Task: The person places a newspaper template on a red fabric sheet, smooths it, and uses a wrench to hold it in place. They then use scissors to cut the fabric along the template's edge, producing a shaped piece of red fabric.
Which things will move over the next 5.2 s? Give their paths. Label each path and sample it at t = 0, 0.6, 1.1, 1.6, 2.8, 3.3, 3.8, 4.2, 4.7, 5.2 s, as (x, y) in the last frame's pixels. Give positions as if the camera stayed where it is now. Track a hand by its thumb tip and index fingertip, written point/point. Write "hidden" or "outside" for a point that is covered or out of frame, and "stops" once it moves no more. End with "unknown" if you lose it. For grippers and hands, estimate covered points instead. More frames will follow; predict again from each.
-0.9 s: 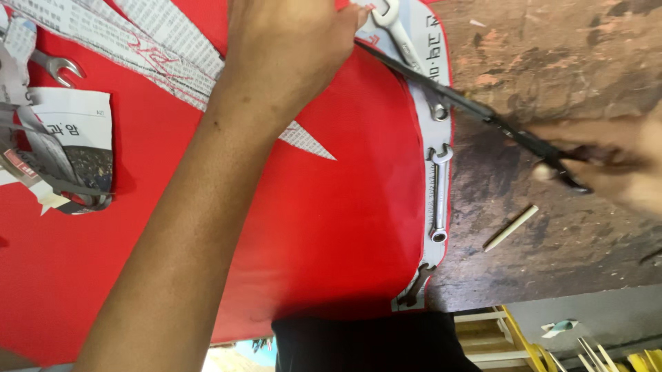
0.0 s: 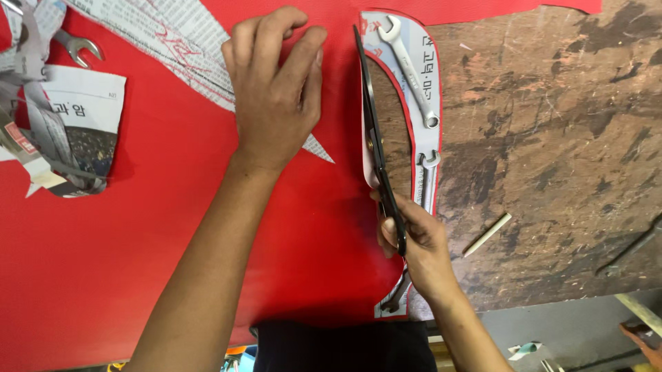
black tailor scissors: (379, 160) (371, 148) (373, 154) (504, 227) (521, 230) stops
curved newspaper template: (427, 142) (427, 142) (427, 142) (427, 142) (427, 142) (427, 142) (427, 142) (427, 142) (427, 142) (409, 199)
large red fabric sheet: (155, 217) (155, 217) (155, 217) (155, 217) (84, 232) (92, 230) stops
silver combination wrench: (409, 70) (409, 70) (409, 70) (409, 70) (409, 70) (409, 70) (409, 70) (394, 48) (355, 71) (242, 148)
slim silver combination wrench: (428, 186) (428, 186) (428, 186) (428, 186) (428, 186) (407, 157) (295, 202) (302, 218) stops
small dark wrench: (397, 292) (397, 292) (397, 292) (397, 292) (403, 256) (420, 263) (586, 116) (575, 122) (575, 122) hidden
white marking stick: (487, 236) (487, 236) (487, 236) (487, 236) (487, 236) (487, 236) (487, 236) (491, 227) (466, 232) (458, 272)
left hand: (310, 56)/(318, 39) (309, 56)/(318, 39) (312, 52)/(318, 32) (354, 145)/(367, 125) (342, 239)/(342, 226) (401, 181)/(380, 160) (309, 216)/(296, 201) (408, 102)/(455, 55) (353, 106)/(381, 83) (425, 232)/(414, 201)
right hand: (382, 220)/(375, 194) (375, 209)/(366, 186) (375, 222)/(370, 196) (474, 267)/(476, 254) (394, 259)/(411, 251) (420, 261)/(423, 251) (577, 119)/(603, 98) (472, 211)/(511, 190) (455, 225)/(456, 221) (450, 259)/(445, 246)

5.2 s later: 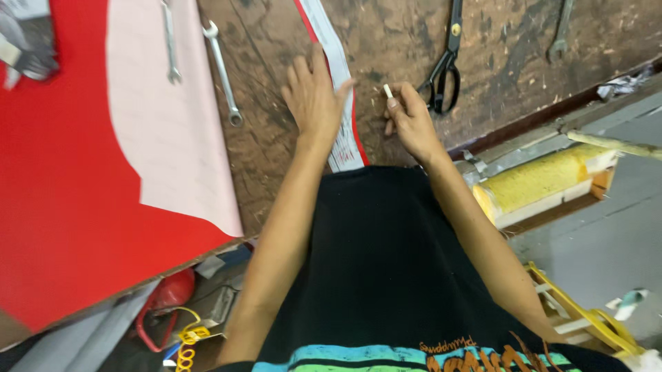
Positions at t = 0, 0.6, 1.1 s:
curved newspaper template: (335, 62) (345, 99) (249, 89)
white marking stick: (389, 95) (396, 117) (397, 138)
left hand: (351, 76)/(315, 33) (339, 28)/(318, 5) (248, 52)/(221, 35)
right hand: (384, 94)/(379, 88) (392, 107)/(380, 99) (391, 114)/(382, 129)

